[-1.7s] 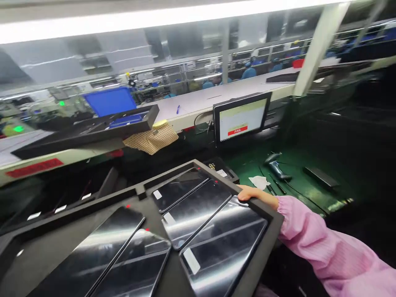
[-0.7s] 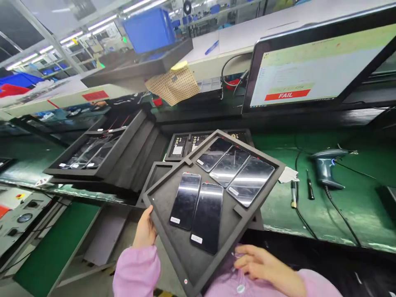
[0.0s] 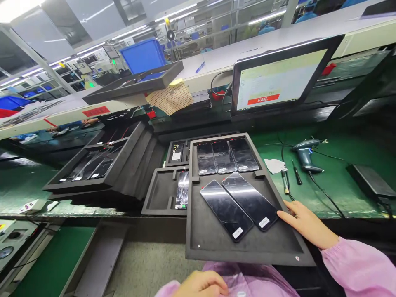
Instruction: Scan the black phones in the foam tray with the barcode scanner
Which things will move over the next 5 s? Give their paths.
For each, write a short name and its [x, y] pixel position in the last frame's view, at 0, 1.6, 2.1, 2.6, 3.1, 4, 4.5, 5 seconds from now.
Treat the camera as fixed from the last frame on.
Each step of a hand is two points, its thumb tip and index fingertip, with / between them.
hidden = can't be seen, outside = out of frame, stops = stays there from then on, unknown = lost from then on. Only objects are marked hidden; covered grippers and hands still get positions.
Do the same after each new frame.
black foam tray with five phones: [232, 196] [226, 179] stops
handheld barcode scanner: [306, 154] [306, 154] [306, 154] [309, 155] [310, 166] [321, 153] stops
left hand: [223, 295]/outside [227, 204]/[222, 183] [210, 178]/[211, 171] [208, 166]/[209, 158] [208, 164]/[208, 157] [208, 167]/[205, 157] stops

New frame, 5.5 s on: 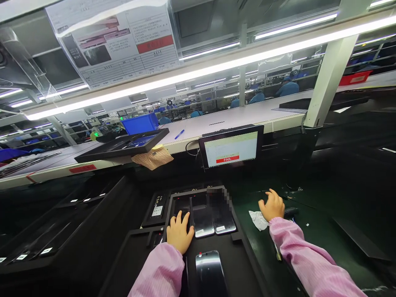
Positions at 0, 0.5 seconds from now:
right hand: [263, 199]/[264, 193] [231, 188]/[224, 183]

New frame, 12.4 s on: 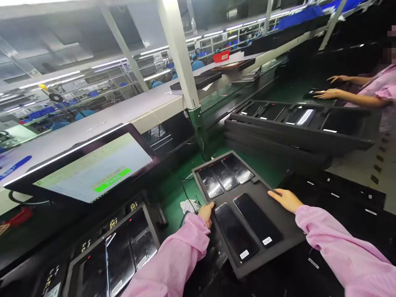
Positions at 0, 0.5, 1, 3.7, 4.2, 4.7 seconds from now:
handheld barcode scanner: [186, 219] [186, 219] [192, 225] [146, 279] [140, 276] [142, 279]
right hand: [267, 192]/[267, 196] [232, 205]/[234, 194] [194, 241]/[195, 229] [120, 287]/outside [116, 288]/outside [120, 286]/outside

